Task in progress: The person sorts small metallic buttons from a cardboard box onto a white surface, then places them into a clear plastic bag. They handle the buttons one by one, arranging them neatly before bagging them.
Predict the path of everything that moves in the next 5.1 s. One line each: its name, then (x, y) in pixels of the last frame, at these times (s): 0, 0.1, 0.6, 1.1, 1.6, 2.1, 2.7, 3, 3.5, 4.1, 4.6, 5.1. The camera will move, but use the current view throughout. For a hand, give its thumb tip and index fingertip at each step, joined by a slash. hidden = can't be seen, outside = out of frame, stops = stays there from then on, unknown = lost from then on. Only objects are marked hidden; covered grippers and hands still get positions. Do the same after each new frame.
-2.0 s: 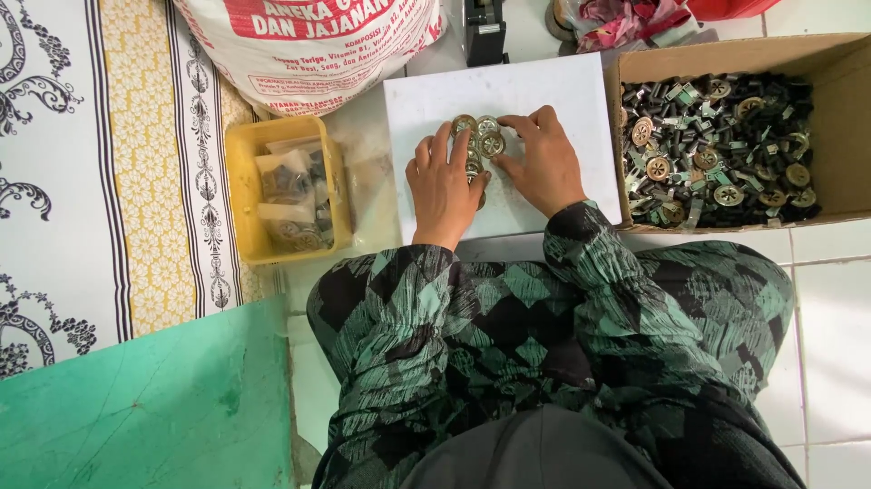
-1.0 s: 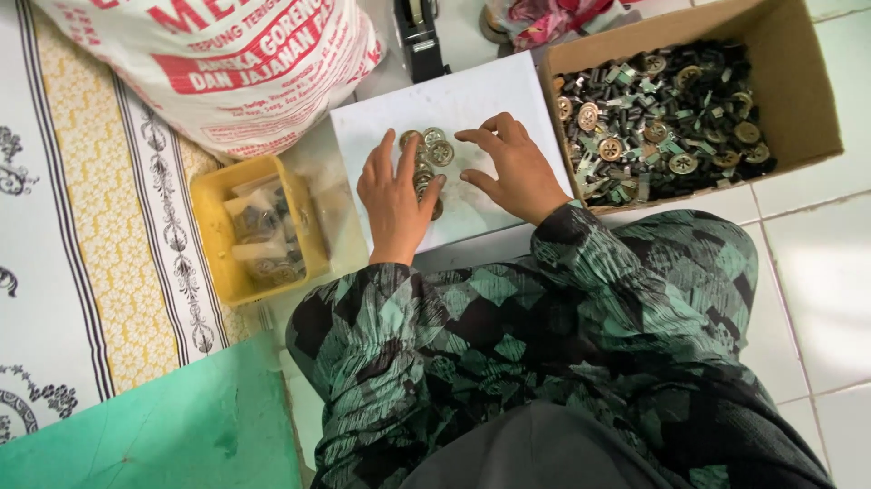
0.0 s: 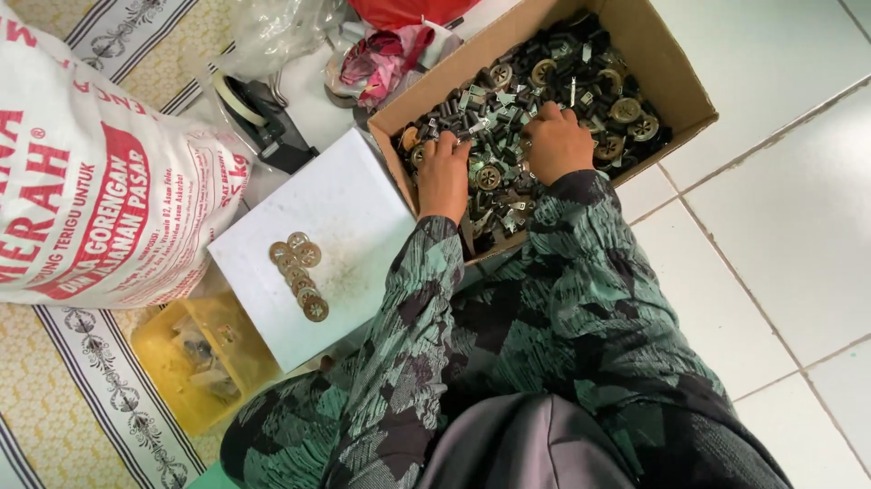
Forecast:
round brass button: hidden hidden (458, 148) (456, 149) (458, 149) (463, 145) (467, 141) (457, 136) (466, 134) (470, 137) stops
round brass button: hidden hidden hidden hidden (493, 147) (487, 153) (498, 150) (492, 147) (483, 148) stops
left hand: (456, 167)/(465, 147) (456, 166)/(463, 151) (464, 149)/(469, 143) (475, 153)/(464, 126) (476, 153)/(470, 127) (466, 145)/(467, 125) (458, 145)/(456, 132) (451, 141)/(450, 125) (460, 145)/(457, 124) (470, 153)/(461, 124) stops
right hand: (536, 148)/(529, 134) (535, 148)/(531, 129) (534, 149)/(533, 152) (516, 173)/(530, 157) (501, 140)/(493, 129) (481, 140)/(480, 142) (488, 134)/(485, 140) (508, 143)/(505, 142) (493, 149)/(485, 125) (490, 150)/(485, 141) (488, 141)/(490, 138) (490, 142)/(493, 141)

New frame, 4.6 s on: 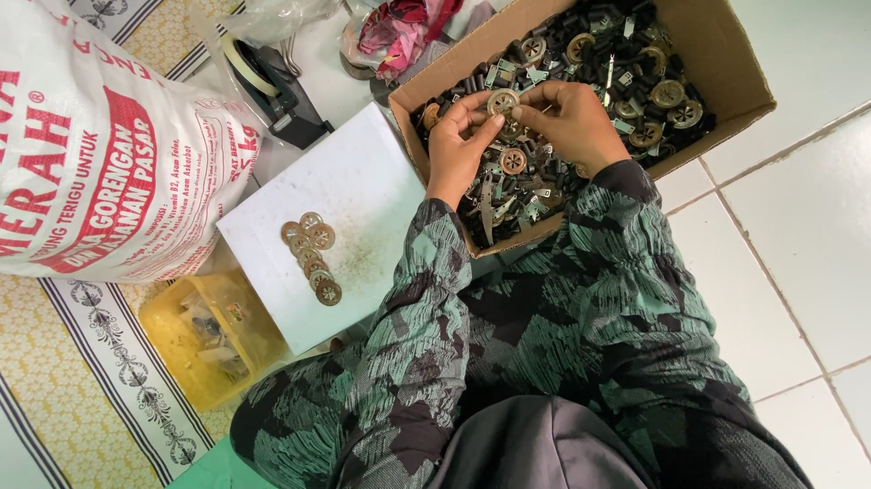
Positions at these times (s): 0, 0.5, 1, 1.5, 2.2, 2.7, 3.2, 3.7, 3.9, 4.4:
round brass button: (504, 103) (505, 105) (512, 95) (508, 98) (503, 100) (485, 115) (334, 247) (322, 249) (308, 261) (308, 261)
round brass button: (512, 126) (513, 128) (514, 118) (512, 120) (509, 122) (490, 136) (348, 262) (338, 260) (332, 266) (332, 266)
left hand: (500, 122)/(493, 99) (498, 125)/(494, 98) (487, 117)/(485, 94) (498, 118)/(497, 115) (493, 119)/(492, 116) (471, 128)/(475, 121) (291, 291)/(267, 268) (322, 269)/(290, 252) (330, 265)/(299, 251) (303, 268)/(285, 255)
right hand: (520, 114)/(522, 111) (523, 116)/(525, 114) (529, 107)/(531, 107) (524, 108)/(526, 106) (517, 112)/(522, 110) (499, 116)/(506, 116) (350, 249)/(359, 242) (334, 250)/(347, 236) (309, 240)/(303, 229) (312, 235)/(294, 232)

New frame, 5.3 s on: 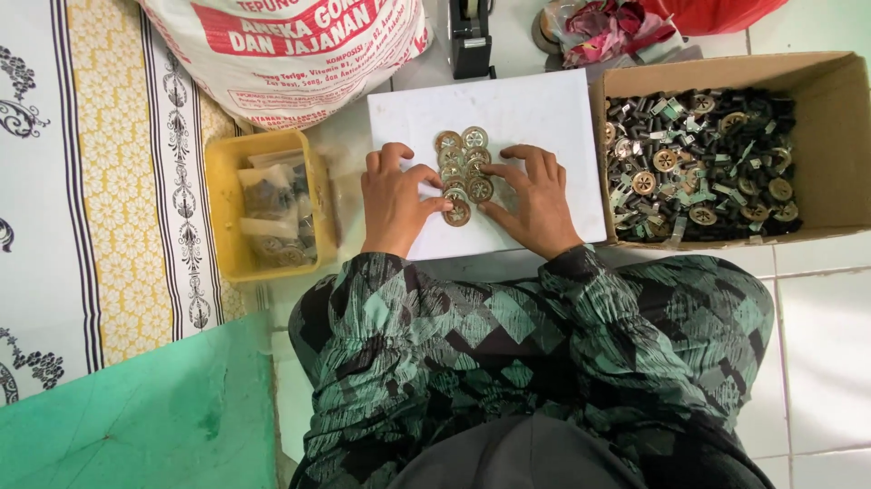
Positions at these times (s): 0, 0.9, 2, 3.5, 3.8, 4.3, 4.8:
round brass button: (476, 171) (501, 166) stops
left hand: (450, 206)/(437, 192) (687, 170)/(695, 143) (649, 158)/(659, 157) (667, 142)/(679, 131) (675, 140)/(682, 132) (602, 194)/(620, 169) (649, 150)/(669, 138)
right hand: (480, 205)/(484, 169) (741, 151)/(745, 132) (713, 160)/(707, 157) (647, 222)/(650, 202) (672, 187)/(672, 151) (665, 206)/(657, 186) (728, 158)/(730, 138)

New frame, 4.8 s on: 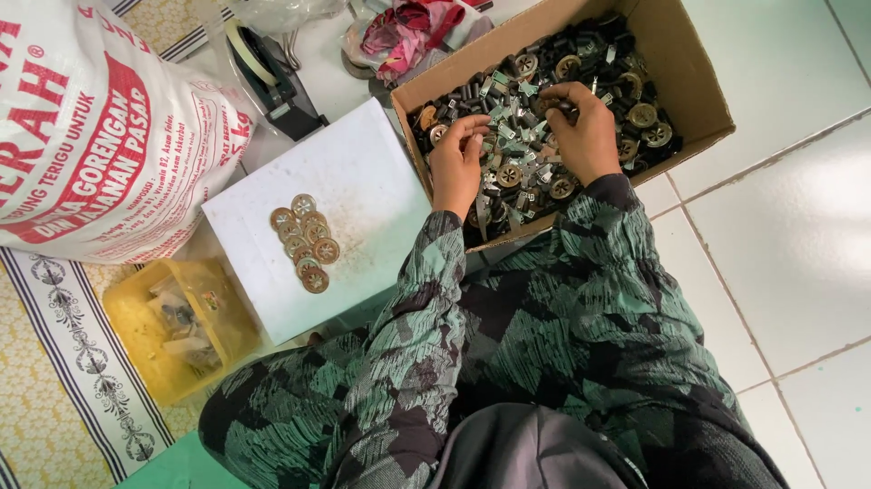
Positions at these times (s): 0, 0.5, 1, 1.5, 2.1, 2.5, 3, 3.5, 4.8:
round brass button: hidden hidden hidden hidden hidden hidden (497, 160) (507, 160) (491, 129)
round brass button: hidden hidden hidden hidden hidden hidden hidden (545, 164) (511, 140)
left hand: (476, 140)/(488, 121) (476, 138)/(485, 114) (478, 139)/(483, 109) (452, 117)/(446, 95) (463, 127)/(443, 110) (501, 165)/(498, 127) (493, 169)/(495, 148) (497, 176)/(504, 154) (494, 134)/(495, 123)
right hand: (554, 116)/(546, 95) (545, 115)/(541, 98) (553, 106)/(545, 96) (534, 152)/(516, 136) (566, 127)/(553, 106) (588, 116)/(588, 107) (540, 128)/(537, 119) (547, 164)/(545, 157) (520, 141)/(517, 128)

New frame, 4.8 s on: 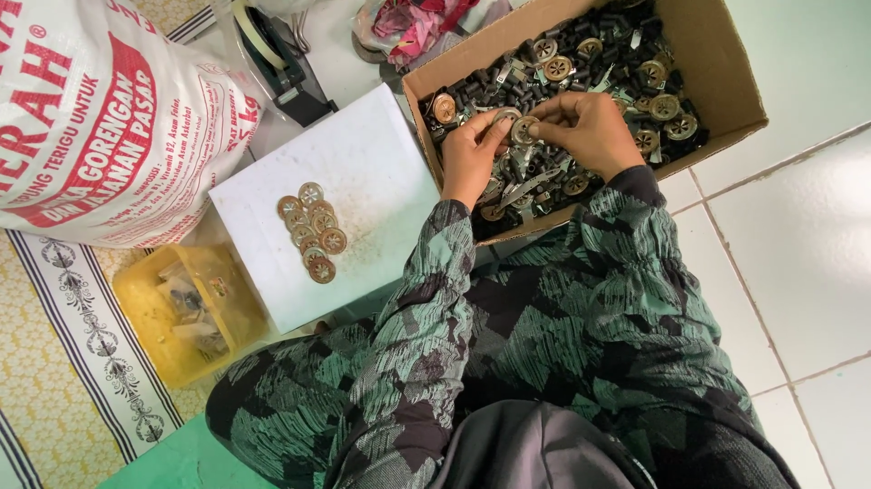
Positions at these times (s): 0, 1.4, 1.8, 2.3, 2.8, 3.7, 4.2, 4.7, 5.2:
round brass button: (505, 118) (360, 217) (347, 234) (334, 246) (334, 245) (330, 246) (330, 244) (329, 235) (329, 235)
round brass button: (525, 130) (374, 233) (360, 248) (346, 256) stops
left hand: (507, 124)/(509, 112) (288, 268)/(268, 236) (321, 263)/(297, 242) (343, 263)/(316, 241) (340, 262)/(315, 241) (322, 261)/(306, 247) (325, 260)/(308, 247) (322, 263)/(303, 256) (315, 259)/(295, 252)
right hand: (534, 132)/(532, 118) (374, 227)/(378, 219) (355, 243)/(371, 235) (348, 246)/(351, 240) (352, 248)/(345, 239) (343, 257)/(339, 236) (343, 260)/(337, 233) (349, 263)/(344, 242) (348, 265)/(343, 242)

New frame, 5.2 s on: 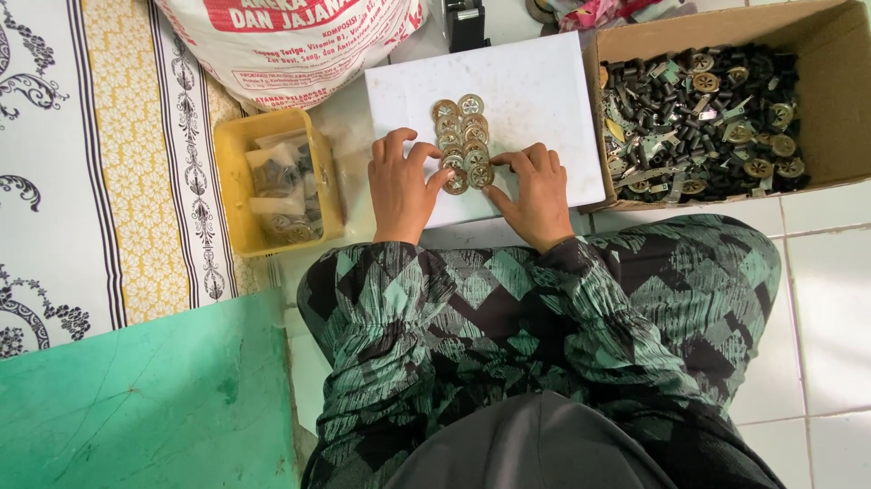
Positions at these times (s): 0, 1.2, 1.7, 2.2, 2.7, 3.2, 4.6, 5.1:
left hand: (449, 173)/(436, 158) (450, 152)/(451, 125) (472, 172)/(471, 187) (428, 137)/(417, 116) (434, 120)/(428, 98) (433, 117)/(432, 100) (448, 138)/(456, 126) (282, 211)/(261, 189)
right hand: (485, 188)/(495, 163) (504, 196)/(512, 152) (534, 171)/(527, 180) (516, 139)/(515, 120) (488, 94)/(472, 83) (484, 96)/(469, 87) (519, 169)/(508, 153) (487, 201)/(481, 192)

